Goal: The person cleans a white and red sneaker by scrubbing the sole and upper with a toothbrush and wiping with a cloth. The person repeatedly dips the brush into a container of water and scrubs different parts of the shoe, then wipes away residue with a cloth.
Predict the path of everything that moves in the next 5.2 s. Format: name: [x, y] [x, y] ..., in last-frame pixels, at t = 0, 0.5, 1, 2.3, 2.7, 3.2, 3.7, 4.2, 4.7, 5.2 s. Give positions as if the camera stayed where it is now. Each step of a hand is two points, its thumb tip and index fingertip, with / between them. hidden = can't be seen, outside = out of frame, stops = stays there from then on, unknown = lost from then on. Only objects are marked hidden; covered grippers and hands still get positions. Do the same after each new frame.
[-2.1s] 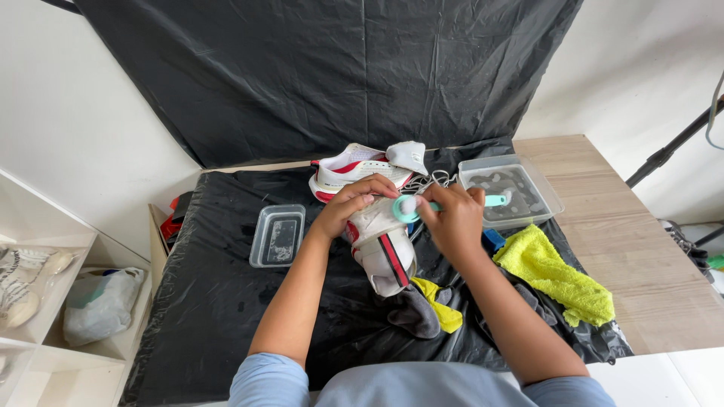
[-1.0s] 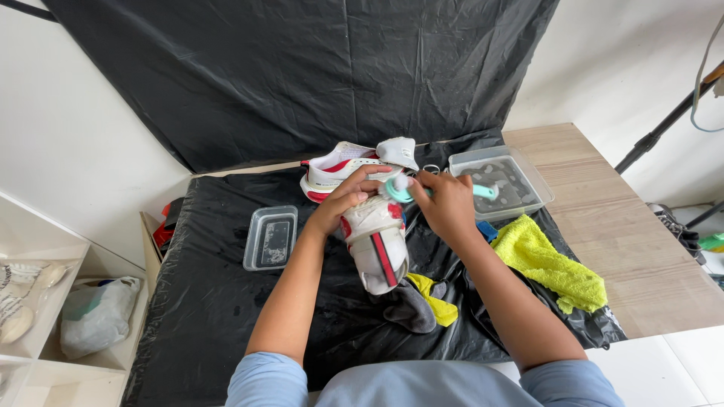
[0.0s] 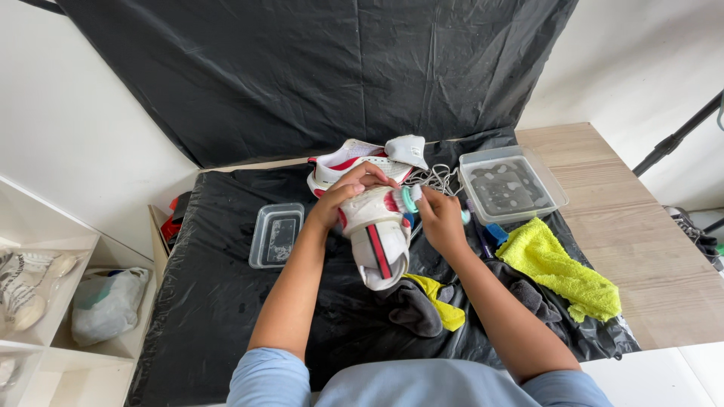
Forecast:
white and red sneaker: [376, 235] [380, 237] [385, 222] [377, 246] [393, 246] [388, 238] [382, 236] [381, 232] [382, 225] [379, 225]
teal long-handled brush: [433, 208] [439, 201] [483, 261] [468, 273] stops
grey and yellow cloth: [423, 305] [423, 305] [423, 305] [373, 203] [384, 205] [388, 187] [388, 187] [396, 194] [475, 140] [407, 208]
left hand: [365, 194]/[390, 184] [374, 193]/[394, 185] [373, 171]/[388, 165] [341, 163]/[402, 159] [397, 183]/[408, 164] [393, 212]/[370, 175] [326, 200]/[342, 156] [313, 200]/[340, 148] [319, 195]/[351, 147] [361, 172]/[381, 152]
right hand: [419, 196]/[416, 215] [418, 193]/[422, 209] [448, 249]/[458, 259] [366, 231]/[368, 209] [367, 224]/[370, 176] [380, 181]/[378, 163] [399, 173]/[409, 159] [414, 193]/[417, 192] [519, 148]/[509, 120] [425, 168]/[416, 172]

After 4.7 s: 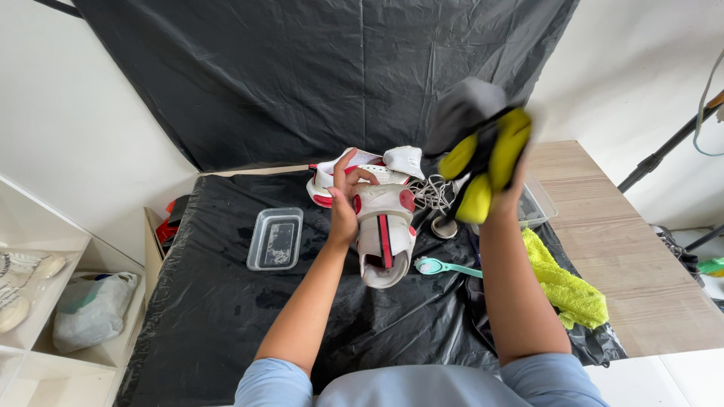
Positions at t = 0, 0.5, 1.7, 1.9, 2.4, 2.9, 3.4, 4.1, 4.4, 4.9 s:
teal long-handled brush: [466, 270] [466, 270] [466, 270] [466, 270] [471, 272] [503, 215] [508, 216] [502, 220] [503, 217] [504, 207]
grey and yellow cloth: [477, 147] [409, 213] [386, 325] [380, 328] stops
left hand: [325, 198]/[355, 155] [366, 177]/[384, 160] [400, 201]/[400, 175] [406, 197]/[409, 174] [396, 205]/[405, 167] [396, 210]/[405, 177] [405, 196]/[406, 173] [399, 178]/[405, 174] [400, 184]/[404, 175] [394, 191]/[396, 172]
right hand: [515, 158]/[507, 131] [425, 177]/[416, 180] [385, 306]/[387, 292] [432, 282]/[430, 272] [463, 281]/[462, 275] [500, 231]/[508, 219] [495, 220]/[492, 218] [502, 228]/[506, 225] [502, 222]/[507, 220] [504, 211]/[505, 207]

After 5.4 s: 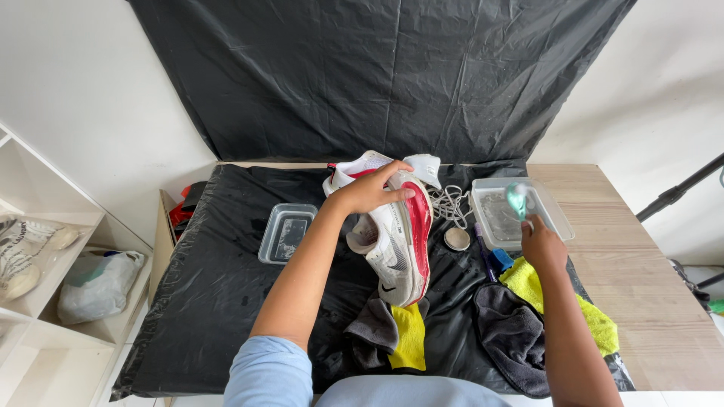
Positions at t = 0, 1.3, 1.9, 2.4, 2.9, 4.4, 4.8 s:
teal long-handled brush: [528, 226] [503, 206] [443, 190] [459, 191] [464, 153] [449, 196] [458, 191]
left hand: [414, 202]/[415, 178] [390, 190]/[386, 187] [387, 236]/[352, 222] [390, 213]/[382, 217] [392, 206]/[388, 207] [383, 207]/[386, 203] [380, 205]/[381, 199]
right hand: [523, 227]/[524, 223] [498, 214]/[494, 212] [414, 205]/[435, 200] [445, 187]/[443, 190] [420, 180]/[440, 177] [405, 247]/[424, 217] [407, 236]/[433, 214]

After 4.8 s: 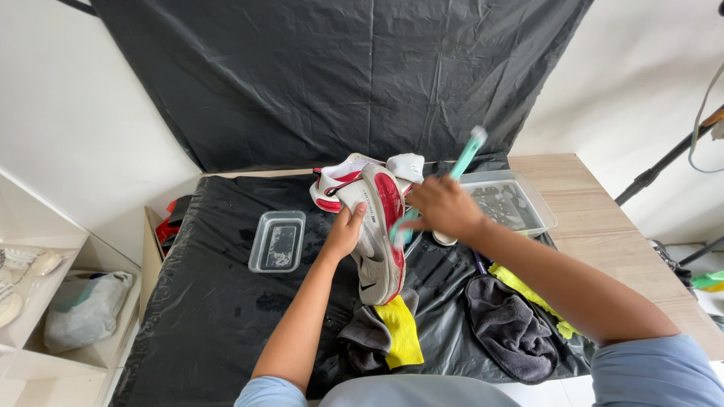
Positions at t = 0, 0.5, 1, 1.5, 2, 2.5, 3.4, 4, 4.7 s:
white and red sneaker: [379, 235] [382, 235] [380, 236] [377, 234] [376, 231] [380, 232] [378, 230] [381, 235] [398, 243]
teal long-handled brush: [441, 187] [467, 168] [446, 182] [432, 199] [420, 240] [433, 212] [445, 218] [447, 201] [464, 165]
left hand: [366, 204]/[368, 199] [374, 208]/[375, 202] [369, 204]/[372, 201] [364, 201]/[365, 196] [365, 196]/[365, 193] [370, 196]/[369, 194] [367, 197]/[368, 198] [373, 201]/[375, 201] [399, 220]/[399, 223]
right hand: [394, 233]/[419, 211] [410, 200]/[441, 184] [394, 221]/[419, 197] [387, 242]/[406, 218] [395, 292]/[405, 260] [398, 265]/[410, 234] [404, 258]/[425, 235] [402, 238]/[425, 219] [425, 180]/[446, 175]

